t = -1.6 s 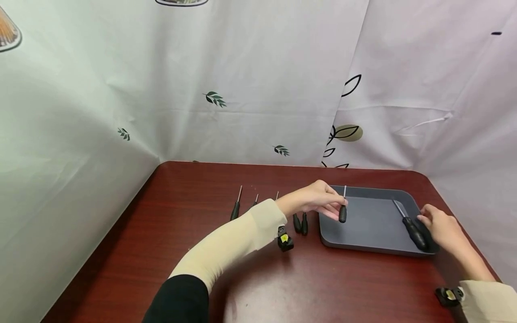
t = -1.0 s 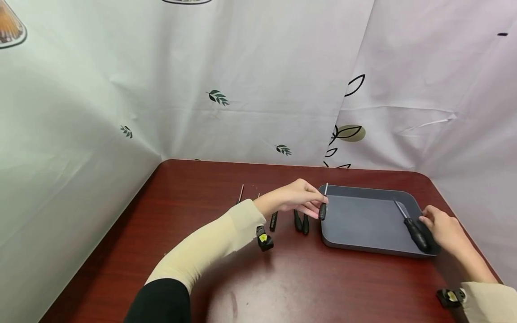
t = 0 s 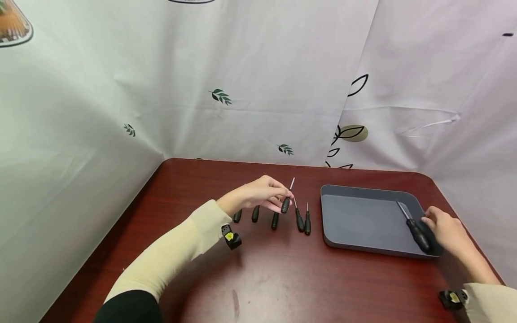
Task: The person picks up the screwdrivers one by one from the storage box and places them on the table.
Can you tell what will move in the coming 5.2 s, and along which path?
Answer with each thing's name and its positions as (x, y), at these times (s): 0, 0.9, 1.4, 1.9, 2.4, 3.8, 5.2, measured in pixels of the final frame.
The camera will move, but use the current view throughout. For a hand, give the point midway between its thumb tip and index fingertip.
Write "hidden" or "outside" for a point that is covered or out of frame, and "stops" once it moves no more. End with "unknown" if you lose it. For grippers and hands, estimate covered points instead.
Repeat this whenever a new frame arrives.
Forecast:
small black screwdriver: (287, 201) (258, 197) (245, 196) (235, 196) (230, 196) (223, 201) (222, 203)
left hand: (288, 197) (260, 194) (245, 193) (234, 194) (228, 194) (221, 199) (219, 201)

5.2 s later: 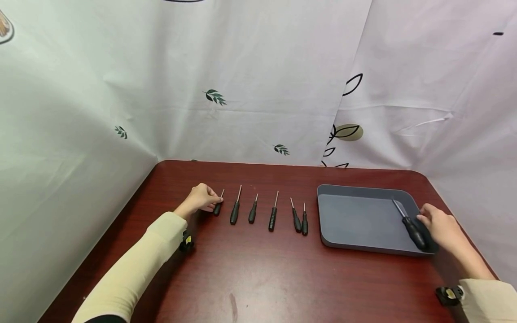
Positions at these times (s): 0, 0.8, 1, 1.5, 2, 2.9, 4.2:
left hand: (215, 203) (214, 202) (213, 202) (219, 197) (244, 197) (280, 199) (355, 212)

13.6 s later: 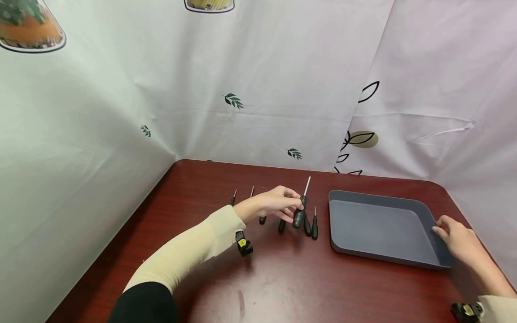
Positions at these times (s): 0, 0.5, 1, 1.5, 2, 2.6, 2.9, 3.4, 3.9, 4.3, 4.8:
large black screwdriver: (301, 209) (289, 205) (275, 202) (258, 197) (244, 193) (236, 192) (232, 190) (225, 191) (220, 191) (217, 193) (215, 196)
left hand: (301, 207) (288, 200) (273, 199) (255, 191) (240, 189) (231, 186) (226, 185) (220, 186) (216, 186) (213, 190) (211, 193)

